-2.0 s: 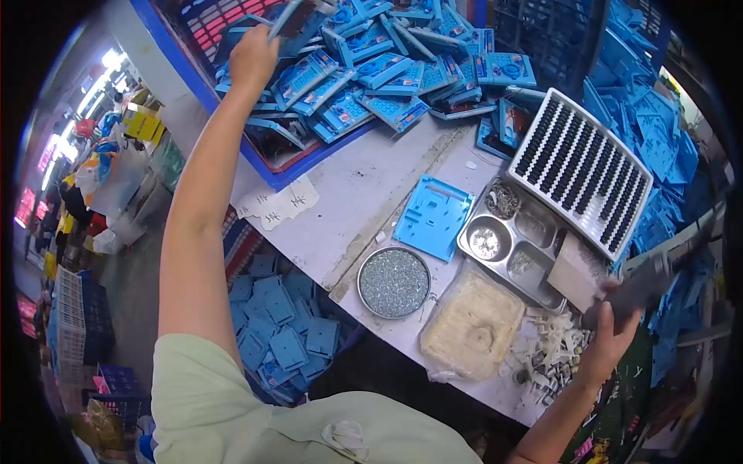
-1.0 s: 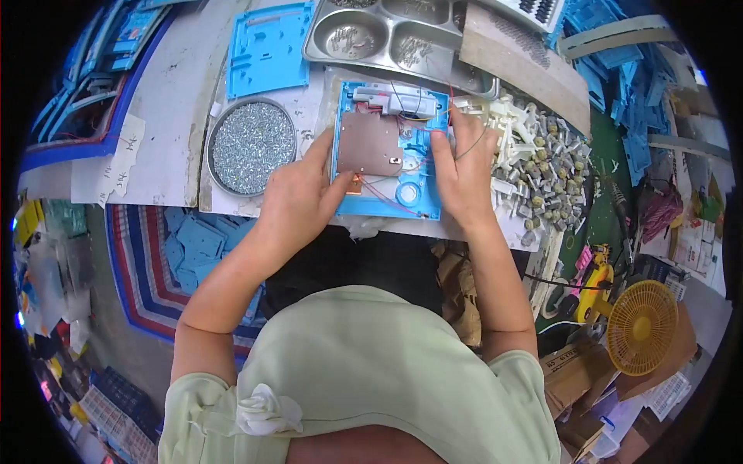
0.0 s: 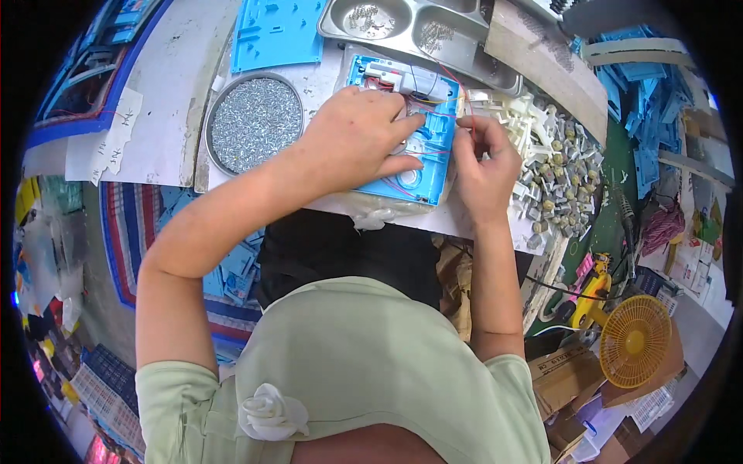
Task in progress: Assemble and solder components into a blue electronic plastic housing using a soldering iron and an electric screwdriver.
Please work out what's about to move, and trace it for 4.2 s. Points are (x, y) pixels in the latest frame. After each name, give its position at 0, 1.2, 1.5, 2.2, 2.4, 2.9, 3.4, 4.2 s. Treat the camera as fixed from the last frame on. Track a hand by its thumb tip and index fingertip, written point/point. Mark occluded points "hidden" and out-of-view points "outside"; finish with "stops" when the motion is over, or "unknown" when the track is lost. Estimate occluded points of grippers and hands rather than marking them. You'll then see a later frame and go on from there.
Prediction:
left hand: (405, 163)/(421, 120) (340, 249)/(339, 240) (336, 197)/(338, 182) (331, 211)/(334, 194) (332, 205)/(335, 189) (332, 196)/(336, 182) (332, 198)/(335, 184) (415, 36)/(417, 28)
right hand: (458, 132)/(459, 124) (347, 203)/(350, 177) (363, 217)/(361, 187) outside outside (432, 183)/(428, 169) (445, 176)/(451, 162) (485, 185)/(486, 174)

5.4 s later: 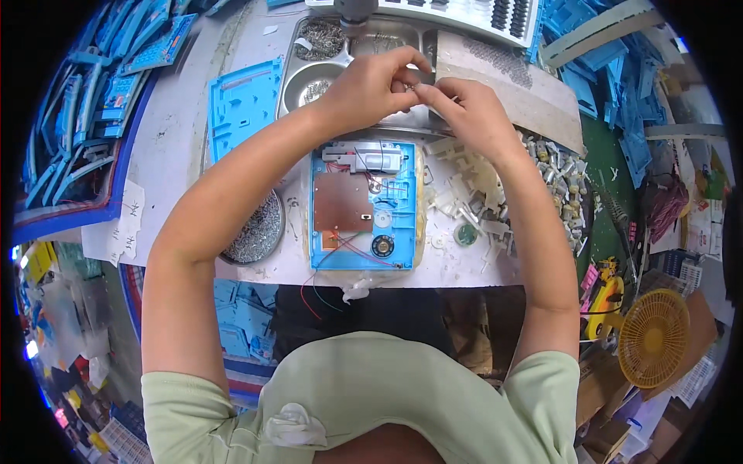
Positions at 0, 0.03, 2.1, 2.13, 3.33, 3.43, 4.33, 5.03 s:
left hand: (417, 98)/(423, 70) (416, 97)/(423, 70) (392, 69)/(379, 92) (394, 71)/(377, 95) (391, 78)/(371, 101) (389, 79)/(366, 99) (396, 76)/(371, 97) (390, 79)/(389, 90)
right hand: (423, 92)/(434, 102) (420, 91)/(432, 101) (410, 97)/(411, 88) (408, 97)/(409, 88) (403, 106)/(402, 93) (402, 107)/(400, 93) (407, 99)/(410, 89) (405, 108)/(414, 102)

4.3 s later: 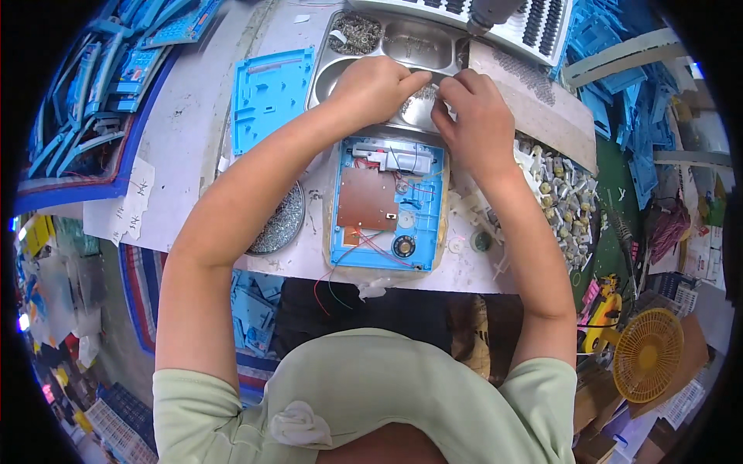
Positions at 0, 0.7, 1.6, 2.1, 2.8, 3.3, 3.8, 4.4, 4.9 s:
white plastic plunger: hidden hidden (439, 277) (399, 292) (478, 293) (489, 278) (426, 229) (416, 222) (414, 223)
left hand: (430, 81)/(401, 98) (427, 83)/(423, 94) (373, 257)/(373, 257) (380, 269)/(384, 282) (432, 225)/(426, 209) (417, 205)/(418, 200) (386, 201)/(382, 192) (384, 199)/(383, 190) (380, 198)/(378, 188)
right hand: (439, 104)/(443, 95) (436, 113)/(444, 108) (431, 289)/(440, 259) (417, 298)/(414, 287) (485, 303)/(465, 273) (480, 287)/(489, 256) (435, 235)/(437, 216) (418, 230)/(420, 217) (432, 229)/(433, 216)

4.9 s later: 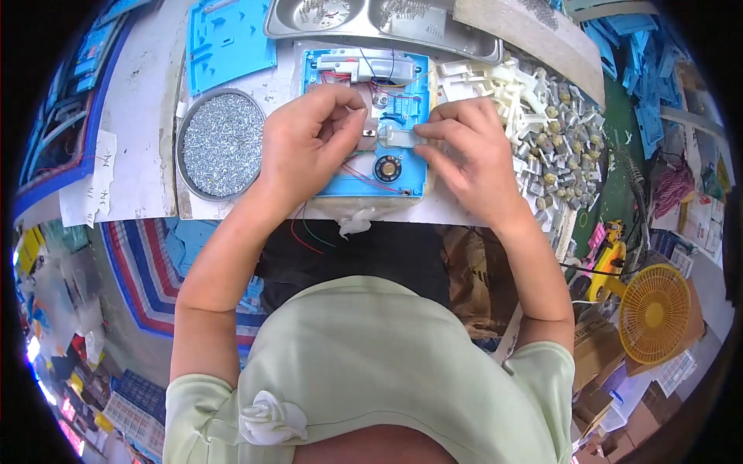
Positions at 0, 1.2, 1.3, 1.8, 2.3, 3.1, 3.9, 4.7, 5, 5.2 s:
gray plunger with brass cap: hidden (518, 134) (519, 131) (533, 139) (554, 185) (488, 162) (464, 169) (436, 189) (436, 200) (440, 206)
left hand: (360, 117)/(356, 106) (506, 154)/(522, 120) (516, 152)/(518, 117) (527, 8)/outside outside (500, 156)/(491, 154) (424, 197)/(431, 168) (396, 191)/(408, 184) (400, 202)/(410, 195) (400, 205)/(408, 194)
right hand: (424, 152)/(424, 135) (529, 144)/(507, 135) (516, 162)/(513, 130) (550, 160)/(547, 158) (559, 206)/(561, 201) (493, 177)/(487, 150) (466, 189)/(457, 142) (430, 210)/(437, 167) (429, 216)/(439, 180) (433, 221)/(441, 192)

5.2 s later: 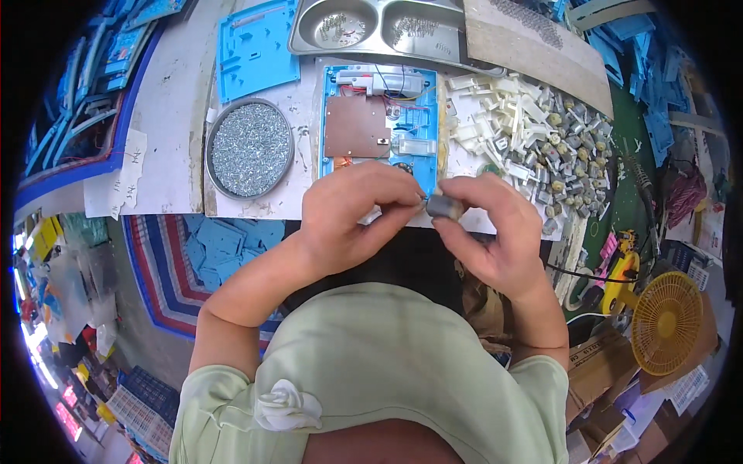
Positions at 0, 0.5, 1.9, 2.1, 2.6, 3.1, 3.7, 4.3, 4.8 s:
gray plunger with brass cap: (443, 206) (438, 207) (421, 115) stops
black soldering iron: hidden hidden hidden hidden hidden hidden hidden (655, 238) (515, 188)
left hand: (408, 206)/(413, 195) (408, 205)/(411, 195) (367, 132)/(365, 124) (393, 124)/(383, 110) (393, 111)/(385, 104) (377, 115)/(368, 81) (402, 108)/(405, 99) (409, 116)/(409, 106) (410, 116)/(413, 108)
right hand: (438, 222)/(442, 192) (441, 219)/(443, 197) (431, 130)/(424, 116) (437, 129)/(430, 113) (405, 96)/(408, 89) (422, 113)/(423, 105) (552, 155)/(555, 151) (660, 247)/(658, 240) (498, 185)/(516, 163)

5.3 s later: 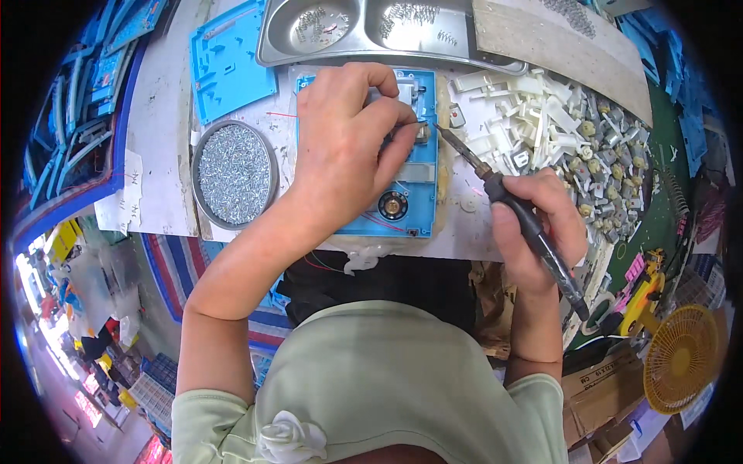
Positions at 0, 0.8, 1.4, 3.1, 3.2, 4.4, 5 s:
black soldering iron: (517, 211) (475, 142) (465, 140) (493, 216) (495, 216) (502, 229) (492, 228)
left hand: (399, 130)/(403, 118) (394, 166)/(401, 152) (397, 168)/(401, 156) (402, 133)/(405, 121) (402, 133)/(405, 121) (397, 146)/(407, 136) (398, 148)/(407, 137)
right hand: (490, 203)/(510, 179) (447, 148)/(462, 101) (447, 148)/(465, 98) (479, 215)/(484, 197) (480, 215)/(486, 196) (486, 229)/(496, 208) (477, 228)/(484, 209)

